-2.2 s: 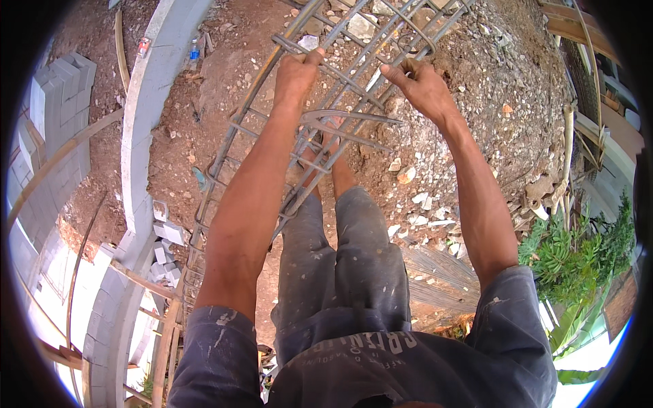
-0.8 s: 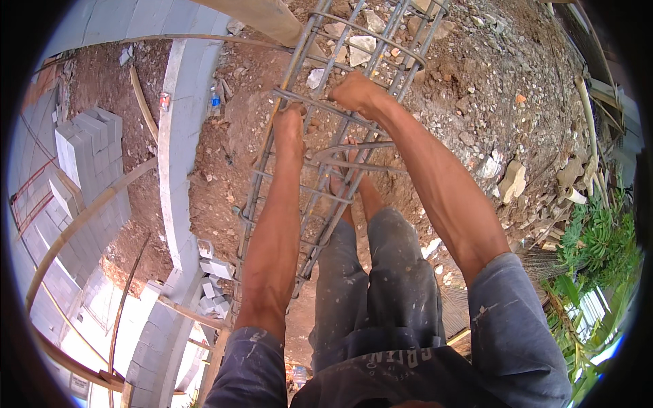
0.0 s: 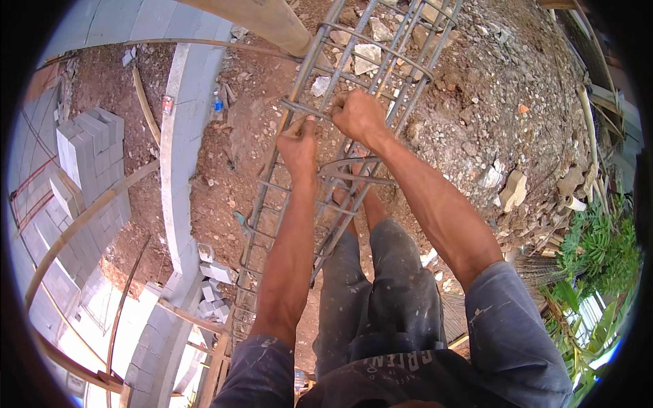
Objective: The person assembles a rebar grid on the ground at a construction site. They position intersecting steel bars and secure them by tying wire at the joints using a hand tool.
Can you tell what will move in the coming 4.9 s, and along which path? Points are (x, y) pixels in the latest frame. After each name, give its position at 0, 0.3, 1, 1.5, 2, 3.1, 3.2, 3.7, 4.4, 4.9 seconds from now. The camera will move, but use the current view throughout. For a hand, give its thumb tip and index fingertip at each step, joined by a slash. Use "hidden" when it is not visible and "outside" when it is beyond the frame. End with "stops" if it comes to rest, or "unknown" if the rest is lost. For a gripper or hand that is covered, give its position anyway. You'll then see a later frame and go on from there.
steel tying pincers: (352, 170) (352, 170) (352, 170) (352, 170) (352, 170) (353, 165) (352, 166) (496, 131) (354, 89) (351, 91)
thin tie wire: (326, 114) (324, 109) (322, 114) (326, 110) (330, 110) (416, 182) (417, 188) (401, 119) (462, 107) (451, 103)
left hand: (315, 118)/(309, 117) (314, 114)/(307, 113) (309, 109)/(318, 114) (324, 111)/(326, 116) (328, 108)/(332, 117) (324, 109)/(326, 119) (323, 109)/(326, 118) (329, 105)/(331, 117) (336, 105)/(336, 109) (334, 105)/(336, 109)
right hand: (338, 110)/(339, 110) (336, 105)/(337, 105) (325, 120)/(338, 115) (335, 111)/(340, 112) (344, 111)/(348, 116) (383, 176)/(356, 159) (380, 176)/(352, 157) (500, 141)/(488, 128) (403, 70)/(365, 71) (391, 75)/(369, 66)

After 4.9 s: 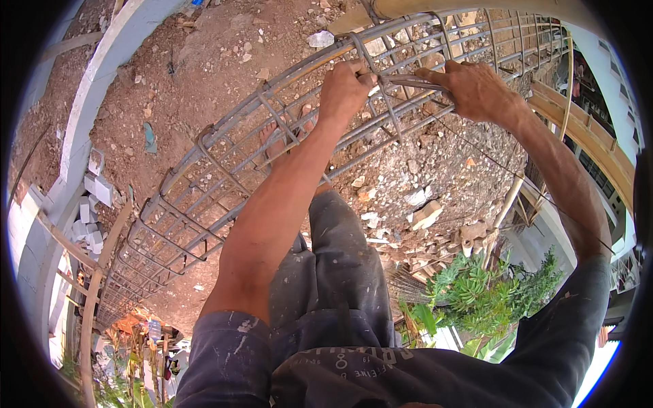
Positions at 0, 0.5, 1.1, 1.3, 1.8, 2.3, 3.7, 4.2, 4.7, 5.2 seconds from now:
steel tying pincers: (420, 86) (434, 118) (453, 101) (449, 98) (448, 98) (445, 98) (444, 109) (447, 92) (426, 85) (429, 74)
thin tie wire: (474, 148) (442, 185) hidden hidden hidden hidden hidden (516, 140) hidden hidden
left hand: (375, 77)/(369, 80) (376, 124)/(378, 91) (420, 100)/(423, 83) (397, 97)/(388, 73) (354, 58)/(348, 69) (364, 59)/(358, 76) (360, 66)/(335, 78) (436, 102)/(435, 78) (455, 97)/(456, 75) (452, 75)/(445, 57)
right hand: (445, 96)/(429, 73) (420, 119)/(430, 134) (465, 121)/(461, 83) (458, 108)/(454, 76) (449, 102)/(450, 83) (451, 102)/(444, 77) (441, 117)/(448, 130) (452, 116)/(461, 90) (466, 122)/(469, 102) (469, 73)/(468, 56)

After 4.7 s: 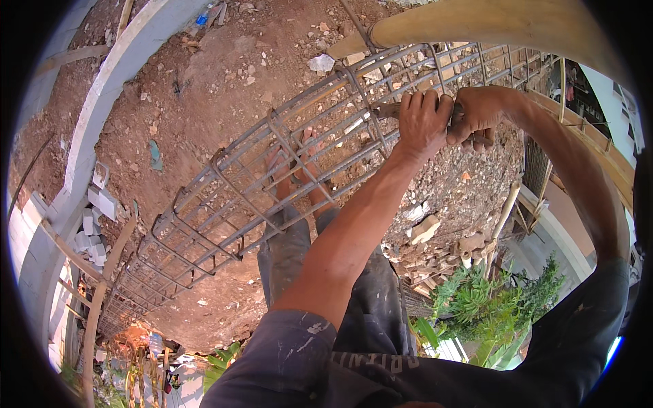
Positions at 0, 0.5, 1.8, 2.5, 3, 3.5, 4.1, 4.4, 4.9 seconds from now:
steel tying pincers: (418, 112) (413, 96) (369, 253) (405, 265) (406, 259) (446, 226) (502, 108) (502, 86) (493, 58)
thin tie wire: hidden hidden (404, 236) hidden hidden hidden hidden hidden (556, 93)
left hand: (446, 120)/(446, 99) (443, 99)/(436, 83) (390, 237)/(402, 232) (480, 117)/(484, 114) (475, 107)/(478, 108) (468, 101)/(470, 101) (527, 102)/(525, 101) (539, 95)/(537, 94) (545, 85)/(546, 82)
right hand: (455, 144)/(459, 124) (459, 96)/(457, 80) (389, 292)/(410, 258) (404, 274)/(407, 272) (414, 267)/(415, 266) (459, 234)/(457, 231) (525, 109)/(525, 112) (525, 95)/(527, 94) (573, 112)/(560, 98)

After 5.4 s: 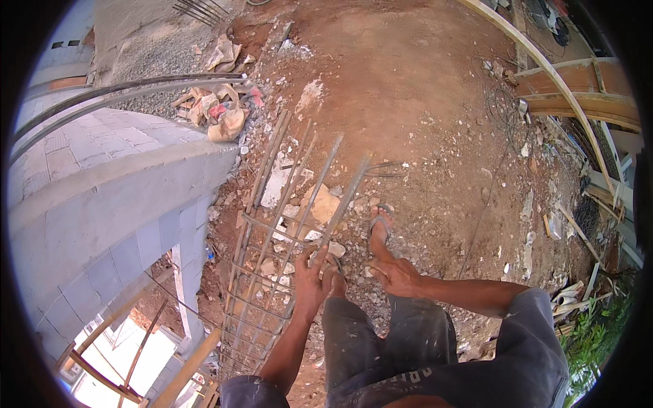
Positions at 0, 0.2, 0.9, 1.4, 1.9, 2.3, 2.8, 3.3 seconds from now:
thin tie wire: (352, 263) (347, 230) (336, 233) (322, 234) (346, 225) (338, 239) (317, 235) (310, 232)
left hand: (327, 266)/(321, 250) (297, 246)/(289, 240) (272, 232)/(268, 232) (267, 231)/(264, 233) (263, 233)/(260, 234) (270, 233)/(265, 230) (294, 240)/(297, 236) (302, 234)/(305, 232)
right hand: (375, 273)/(371, 264) (391, 234)/(386, 229) (386, 247)/(381, 242) (364, 248)/(361, 244) (381, 252)/(378, 247) (378, 253)/(376, 246) (337, 237)/(339, 232) (319, 237)/(319, 233)

